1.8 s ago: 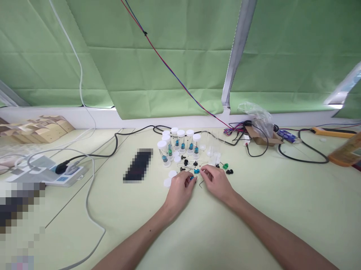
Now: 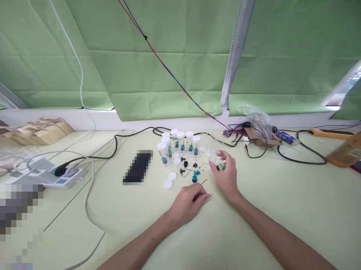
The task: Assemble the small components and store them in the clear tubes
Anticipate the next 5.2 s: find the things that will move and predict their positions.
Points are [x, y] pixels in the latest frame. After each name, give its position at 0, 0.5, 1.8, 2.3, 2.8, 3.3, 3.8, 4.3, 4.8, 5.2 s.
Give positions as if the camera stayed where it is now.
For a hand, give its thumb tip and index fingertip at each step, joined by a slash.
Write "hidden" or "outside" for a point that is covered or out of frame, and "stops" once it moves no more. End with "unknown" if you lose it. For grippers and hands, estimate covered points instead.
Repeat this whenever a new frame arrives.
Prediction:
teal and black component with metal rod: [195, 178] [195, 178] [195, 178] [195, 177] [194, 175] [195, 174] [204, 168] [207, 167] [202, 173] [198, 175]
clear plastic tube: [213, 159] [213, 160] [182, 181] [183, 182] [185, 182] [187, 182] [188, 180] [191, 179] stops
left hand: [208, 193]/[205, 201] [208, 193]/[194, 207] [190, 179]/[187, 170] [193, 177]/[189, 170] [196, 179]/[193, 172] [197, 179]/[194, 172] [197, 179]/[194, 172] [198, 180]/[196, 173] stops
right hand: [213, 162]/[220, 151] [211, 163]/[214, 156] [200, 184]/[196, 176] [198, 178]/[195, 165] [199, 177]/[197, 174] [200, 176]/[197, 174] [213, 166]/[212, 162] [222, 166]/[218, 161] [216, 169]/[212, 164] [211, 168]/[208, 165]

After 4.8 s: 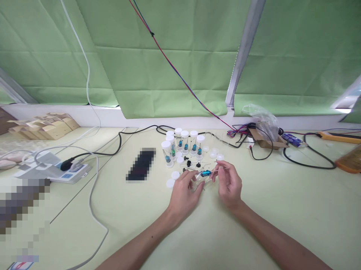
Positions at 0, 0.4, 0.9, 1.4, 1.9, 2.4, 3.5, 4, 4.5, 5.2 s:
teal and black component with metal rod: [206, 173] [202, 175] [199, 178] [198, 180] [197, 181] [195, 181] [194, 183] stops
right hand: [221, 170]/[216, 164] [215, 169]/[212, 165] [212, 166]/[207, 165] [212, 165]/[208, 165] [210, 166]/[209, 171] [208, 168]/[208, 172] [208, 168]/[210, 169] [211, 166]/[214, 172] [209, 167]/[213, 174] [209, 168]/[213, 176]

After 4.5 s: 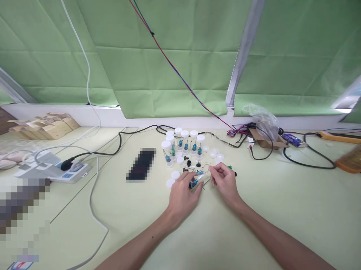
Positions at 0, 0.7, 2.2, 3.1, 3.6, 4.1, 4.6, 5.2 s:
left hand: [200, 182]/[200, 176] [200, 182]/[200, 176] [200, 182]/[200, 176] [202, 186]/[204, 178] [201, 188]/[204, 179] [202, 188]/[205, 180] [202, 189]/[205, 181] [204, 186]/[206, 177]
right hand: [209, 167]/[214, 174] [209, 167]/[213, 175] [206, 170]/[211, 177] [206, 178]/[207, 181] [206, 180]/[209, 182] [205, 181]/[209, 183] [205, 182]/[212, 182] [209, 176]/[211, 179]

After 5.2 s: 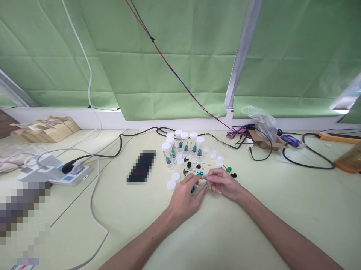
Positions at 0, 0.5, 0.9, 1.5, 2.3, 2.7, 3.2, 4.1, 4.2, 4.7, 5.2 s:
teal and black component with metal rod: [193, 190] [191, 187] [191, 180] [193, 178] stops
clear plastic tube: [199, 185] [198, 181] [191, 175] stops
left hand: [204, 187]/[206, 179] [203, 183]/[201, 175] [197, 176]/[195, 167] [200, 178]/[195, 168] [175, 162]/[181, 168] [177, 163]/[184, 171] [177, 163]/[185, 169] [174, 163]/[184, 169] [177, 164]/[186, 169] [195, 173]/[194, 167] [197, 175]/[195, 169]
right hand: [209, 177]/[211, 181] [210, 169]/[209, 175] [213, 166]/[212, 169] [215, 168]/[211, 166] [204, 178]/[198, 171] [204, 180]/[198, 171] [207, 175]/[203, 167] [200, 185]/[196, 172] [201, 185]/[197, 176] [207, 182]/[205, 182] [206, 181]/[206, 185]

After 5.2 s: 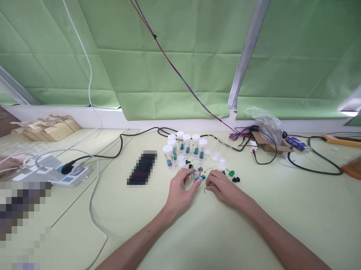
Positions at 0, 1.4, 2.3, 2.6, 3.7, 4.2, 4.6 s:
teal and black component with metal rod: [195, 181] [194, 187] [196, 192] [196, 192] [196, 191] [199, 180] [199, 181]
clear plastic tube: [195, 178] [198, 181] [203, 185] [204, 185] [202, 183] [199, 177] [199, 179]
left hand: [199, 179]/[197, 173] [203, 183]/[199, 182] [206, 189]/[202, 187] [206, 189]/[203, 186] [205, 188]/[201, 187] [202, 182]/[200, 174] [195, 178]/[196, 170]
right hand: [208, 185]/[209, 189] [218, 171]/[212, 164] [218, 173]/[214, 172] [217, 173]/[213, 173] [219, 171]/[212, 167] [220, 171]/[214, 168] [208, 184]/[204, 169]

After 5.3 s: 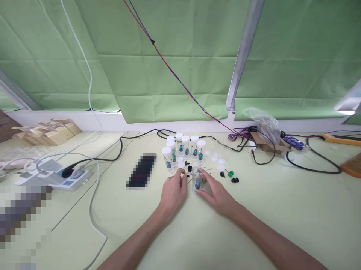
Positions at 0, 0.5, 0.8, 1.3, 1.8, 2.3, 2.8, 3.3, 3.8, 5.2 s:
teal and black component with metal rod: [197, 184] [199, 184] [202, 183] [204, 181] [208, 184] [205, 188] [205, 190] stops
clear plastic tube: [197, 181] [198, 180] [201, 179] [203, 178] [206, 181] [202, 186] stops
white tube cap: hidden hidden [191, 187] [192, 187] [183, 176] [182, 176] [183, 176] [183, 176] [183, 176] [182, 181]
left hand: [185, 175]/[188, 176] [190, 182]/[191, 185] [193, 186]/[193, 187] [195, 186]/[197, 187] [182, 167]/[188, 172] [182, 168]/[186, 174] [185, 170]/[188, 177] [189, 173]/[190, 168] [187, 174]/[190, 169] [193, 176]/[190, 181]
right hand: [199, 191]/[198, 169] [200, 190]/[198, 171] [201, 187]/[200, 176] [203, 184]/[201, 175] [204, 185]/[199, 171] [200, 190]/[194, 176] [199, 192]/[194, 178] [199, 192]/[196, 177] [199, 193]/[196, 179] [199, 193]/[197, 181]

